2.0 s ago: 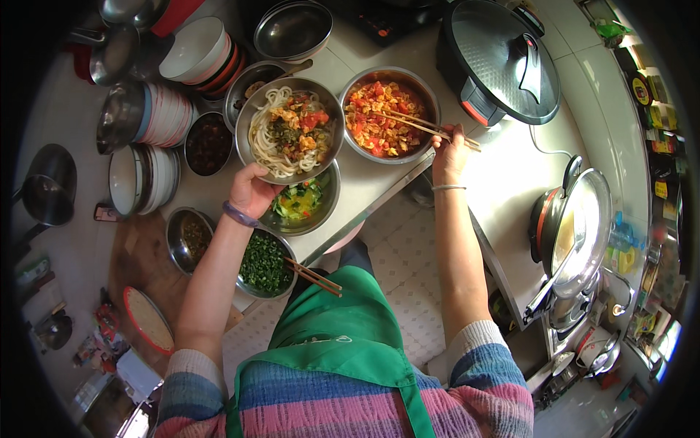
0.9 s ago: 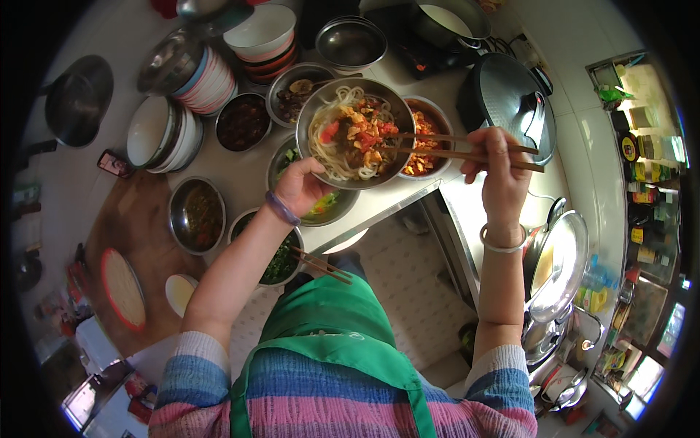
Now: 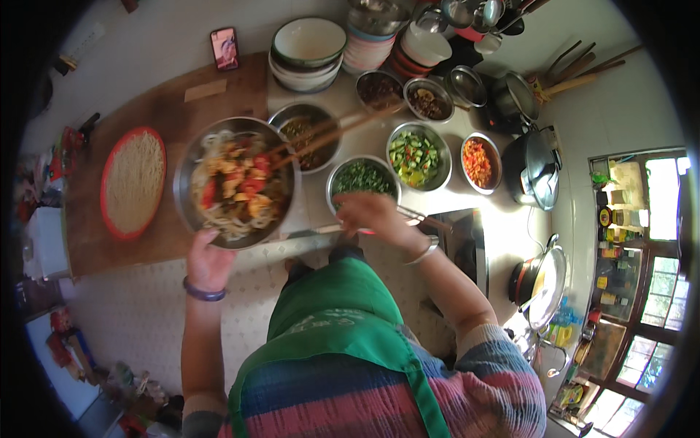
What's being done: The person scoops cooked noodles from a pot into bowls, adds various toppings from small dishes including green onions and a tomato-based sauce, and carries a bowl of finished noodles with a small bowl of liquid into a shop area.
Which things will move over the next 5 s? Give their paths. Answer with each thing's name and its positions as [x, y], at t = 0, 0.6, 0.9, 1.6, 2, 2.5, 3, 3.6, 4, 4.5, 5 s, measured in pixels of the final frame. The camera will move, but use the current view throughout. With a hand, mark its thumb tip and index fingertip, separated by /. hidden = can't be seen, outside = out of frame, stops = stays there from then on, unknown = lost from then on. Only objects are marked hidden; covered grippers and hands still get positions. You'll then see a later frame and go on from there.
steel bowl of noodles: [237, 183] [154, 273] [154, 290] [155, 316] [125, 331] [98, 350] [67, 334] [39, 311] hidden hidden hidden
pair of wooden chopsticks: [334, 131] [150, 192] [140, 224] [131, 271] [105, 287] [83, 326] [56, 310] [34, 289] hidden hidden hidden
small white bowl of broth: [245, 205] [251, 201] [252, 197] [206, 197] [131, 229] [78, 269] [50, 280] [34, 275] [29, 263] [27, 245] [26, 231]
brown mesh door curtain with stars: hidden hidden hidden hidden hidden [34, 232] [34, 232] [34, 232] [34, 232] [34, 232] [27, 218]
left hand: [210, 230]/[218, 206] [161, 314]/[158, 289] unknown
right hand: [348, 207]/[338, 202] [276, 210]/[275, 208] [271, 203]/[269, 195] [237, 195]/[235, 192] [151, 220]/[153, 216] [87, 259]/[89, 259] [54, 273]/[57, 272] [38, 270]/[39, 269] [32, 260]/[34, 259] [30, 245]/[30, 245] [28, 230]/[29, 231]

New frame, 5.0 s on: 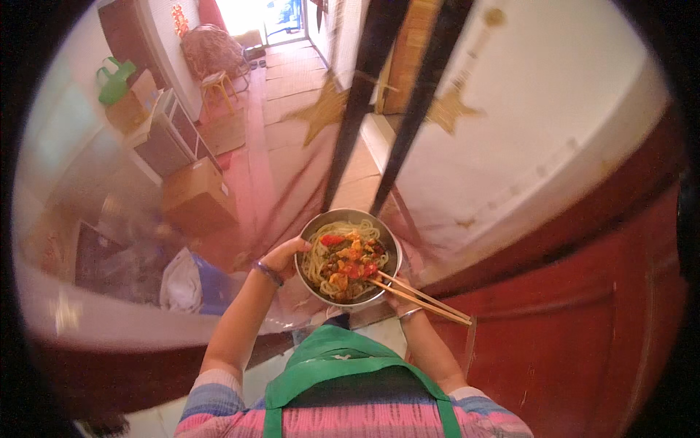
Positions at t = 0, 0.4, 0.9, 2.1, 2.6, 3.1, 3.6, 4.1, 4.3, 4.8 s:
steel bowl of noodles: [348, 257] [315, 267] [301, 284] [328, 282] [350, 275] [377, 272] [439, 281] [469, 270] [500, 281] [580, 264]
pair of wooden chopsticks: [421, 299] [392, 251] [350, 236] [394, 327] [379, 341] [412, 333] [468, 331] [502, 303] [533, 312] [603, 283]
small white bowl of broth: [385, 258] [422, 241] [471, 220] [420, 383] [372, 417] [326, 421] [341, 416] [431, 411] [481, 424] [586, 365]
brown mesh door curtain with stars: [377, 131] [371, 340] hidden hidden hidden hidden hidden hidden hidden hidden
left hand: [307, 245]/[322, 244] [278, 278]/[292, 266] [273, 307]/[286, 290] [287, 270]/[316, 263] [325, 250]/[346, 260] [357, 243]/[372, 256] [424, 257]/[435, 268] [455, 253]/[462, 259] [485, 264]/[491, 270] [571, 253]/[572, 257]
right hand: [389, 272]/[382, 264] [428, 250]/[423, 244] [480, 233]/[472, 227] [407, 399]/[413, 385] [354, 423]/[362, 416] [308, 419]/[319, 416] [325, 413]/[334, 415] [417, 415]/[423, 415] [470, 430]/[474, 427] [583, 372]/[581, 371]

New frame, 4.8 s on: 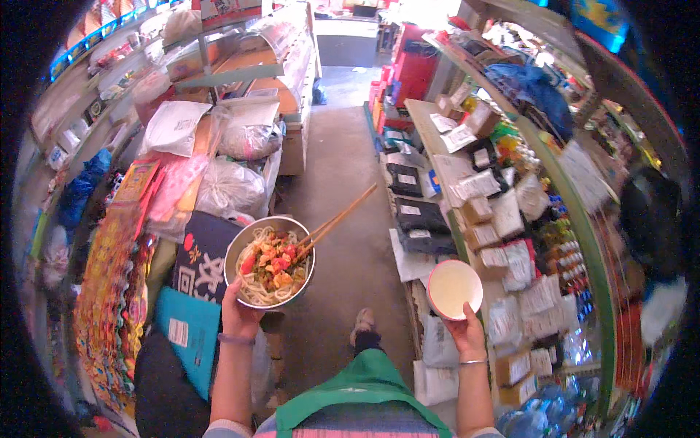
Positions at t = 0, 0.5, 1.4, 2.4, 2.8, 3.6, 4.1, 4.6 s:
steel bowl of noodles: [270, 263] [284, 141] [308, 69] [341, 46] [364, 46] [406, 51] [430, 57] [441, 62]
pair of wooden chopsticks: [335, 220] [317, 122] [324, 64] [353, 47] [376, 48] [416, 55] [440, 60] [451, 64]
small white bowl of broth: [455, 289] [391, 137] [352, 72] [375, 55] [393, 56] [429, 63] [447, 69] [459, 73]
left hand: [237, 282]/[251, 271] [266, 143]/[272, 146] [300, 66]/[302, 70] [335, 43]/[337, 45] [359, 43]/[360, 45] [402, 48]/[403, 51] [426, 54]/[427, 56] [438, 59]/[438, 61]
right hand: [466, 304]/[460, 297] [401, 139]/[396, 143] [357, 71]/[355, 75] [377, 55]/[376, 57] [394, 55]/[393, 57] [429, 62]/[428, 65] [448, 68]/[447, 71] [460, 72]/[459, 74]

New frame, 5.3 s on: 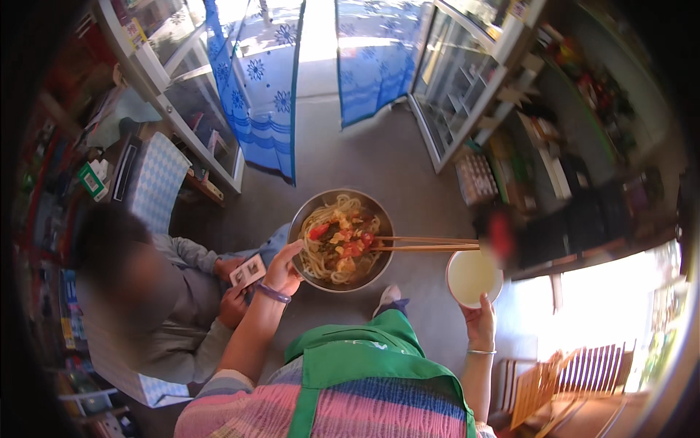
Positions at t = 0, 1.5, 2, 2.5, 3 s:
steel bowl of noodles: [340, 240] [350, 72] [330, 65] [330, 56] [333, 62]
pair of wooden chopsticks: [427, 244] [380, 58] [356, 52] [346, 37] [345, 41]
small white bowl of broth: [475, 277] [377, 59] [350, 55] [339, 47] [333, 47]
left hand: [301, 241]/[311, 237] [334, 74]/[335, 80] [319, 65]/[318, 70] [324, 59]/[319, 65] [329, 67]/[325, 74]
right hand: [485, 295]/[480, 286] [384, 57]/[377, 63] [359, 53]/[356, 58] [348, 43]/[342, 50] [339, 41]/[333, 49]

